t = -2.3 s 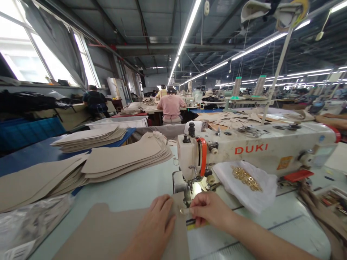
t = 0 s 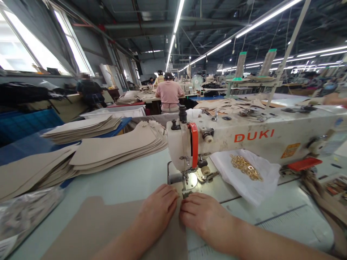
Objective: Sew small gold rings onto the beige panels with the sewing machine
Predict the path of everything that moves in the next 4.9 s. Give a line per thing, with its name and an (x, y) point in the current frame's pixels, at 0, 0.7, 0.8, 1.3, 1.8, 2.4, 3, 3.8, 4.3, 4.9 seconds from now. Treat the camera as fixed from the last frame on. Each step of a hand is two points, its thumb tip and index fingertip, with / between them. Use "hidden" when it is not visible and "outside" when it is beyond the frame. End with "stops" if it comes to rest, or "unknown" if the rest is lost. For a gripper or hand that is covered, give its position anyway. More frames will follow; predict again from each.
beige fabric panel: (119, 231) (124, 225) (124, 226) (123, 227) (122, 229) (136, 212) (141, 203) (137, 212) (138, 206) (135, 208)
left hand: (176, 197)/(180, 204) (178, 194)/(182, 201) (179, 195)/(182, 201) (179, 194)/(182, 202) (176, 196)/(182, 200) (184, 185)/(188, 189) (185, 178)/(188, 182) (180, 188)/(186, 182) stops
right hand: (182, 225)/(184, 225) (182, 226)/(184, 225) (182, 226)/(184, 224) (182, 226)/(184, 224) (183, 214)/(181, 210) (189, 202)/(188, 197) (190, 197)/(187, 193) (190, 206)/(192, 205) stops

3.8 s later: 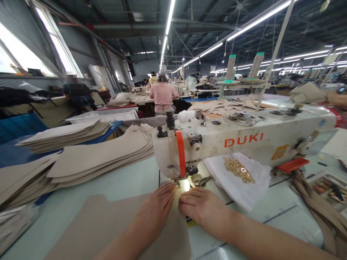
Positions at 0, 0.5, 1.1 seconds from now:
beige fabric panel: (124, 228) (124, 221) (121, 223)

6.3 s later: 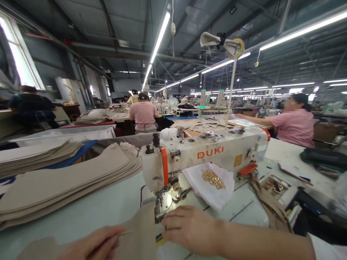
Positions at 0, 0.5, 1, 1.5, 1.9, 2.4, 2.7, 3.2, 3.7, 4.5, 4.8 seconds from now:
beige fabric panel: hidden hidden (90, 252) outside stops
small gold ring: hidden hidden hidden (155, 227) (144, 225) (139, 230) (141, 235) (141, 232) (139, 240) (142, 230) (139, 233)
small beige fabric loop: hidden hidden hidden (148, 232) (139, 228) (137, 233) (138, 238) (136, 234) (139, 242) (144, 230) (142, 230)
right hand: (172, 241)/(165, 239) (196, 164)/(198, 160) (200, 160)/(201, 156) (158, 232)/(155, 228) (144, 230)/(144, 227) (149, 238)/(140, 226) (140, 237)/(145, 233) (139, 231)/(145, 230) (142, 251)/(142, 242) (149, 233)/(147, 239) (145, 233)/(148, 229)

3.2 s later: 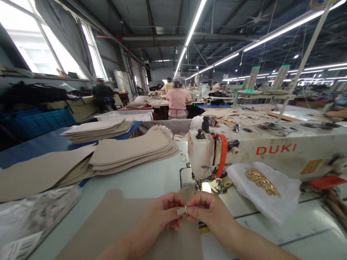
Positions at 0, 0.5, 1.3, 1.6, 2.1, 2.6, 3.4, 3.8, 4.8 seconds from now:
beige fabric panel: (133, 229) (133, 229) (133, 229) (133, 229) (133, 229) (131, 236) (129, 259) outside outside
small gold ring: (186, 210) (184, 216) (186, 208) (183, 210) (187, 211) (196, 205) (192, 207) hidden hidden
small beige fabric loop: (182, 211) (184, 218) (187, 209) (187, 209) (189, 211) (201, 204) (194, 207) (195, 211) (198, 204)
left hand: (188, 210)/(184, 208) (179, 220)/(181, 220) (186, 214)/(181, 213) (183, 212)/(180, 211) (185, 215)/(183, 215) (175, 208)/(180, 211) (189, 208)/(193, 213) (190, 210)/(194, 216) (189, 209)/(192, 218)
right hand: (186, 210)/(188, 208) (187, 228)/(187, 220) (192, 213)/(191, 218) (189, 213)/(192, 210) (196, 214)/(193, 220) (203, 208)/(205, 210) (196, 211)/(197, 212) (196, 211)/(198, 214) (206, 208)/(203, 211)

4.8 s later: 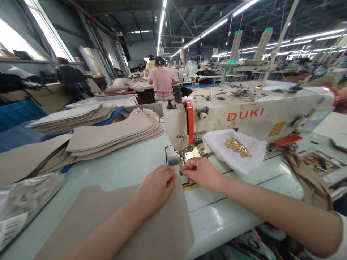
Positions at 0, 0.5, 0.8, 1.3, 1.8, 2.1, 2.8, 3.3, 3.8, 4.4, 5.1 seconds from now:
beige fabric panel: (120, 222) (121, 209) (123, 202) (126, 197) (126, 198) (126, 199) (122, 203) (135, 189) (140, 183) (138, 187) (139, 186)
left hand: (171, 178)/(174, 184) (171, 177)/(173, 184) (171, 176)/(176, 182) (173, 175)/(177, 180) (175, 175)/(179, 181) (176, 175)/(178, 181) (173, 179)/(179, 179) (181, 165)/(186, 165) (180, 162)/(186, 162) (180, 163)/(186, 162) (177, 172)/(185, 166)
right hand: (186, 175)/(184, 177) (184, 200)/(182, 198) (181, 201)/(183, 200) (180, 200)/(182, 200) (181, 201)/(182, 201) (181, 201)/(181, 200) (180, 193)/(178, 189) (186, 178)/(186, 175) (187, 173)/(185, 170) (186, 174)/(185, 172) (187, 180)/(188, 179)

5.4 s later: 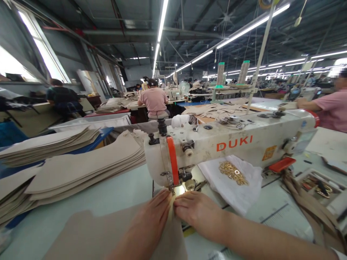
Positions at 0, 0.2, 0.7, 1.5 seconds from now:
beige fabric panel: (117, 237) (117, 238) (116, 242) outside
right hand: (178, 220)/(179, 218) (178, 219)/(179, 218) (178, 218)/(178, 217) (166, 255)/(160, 252)

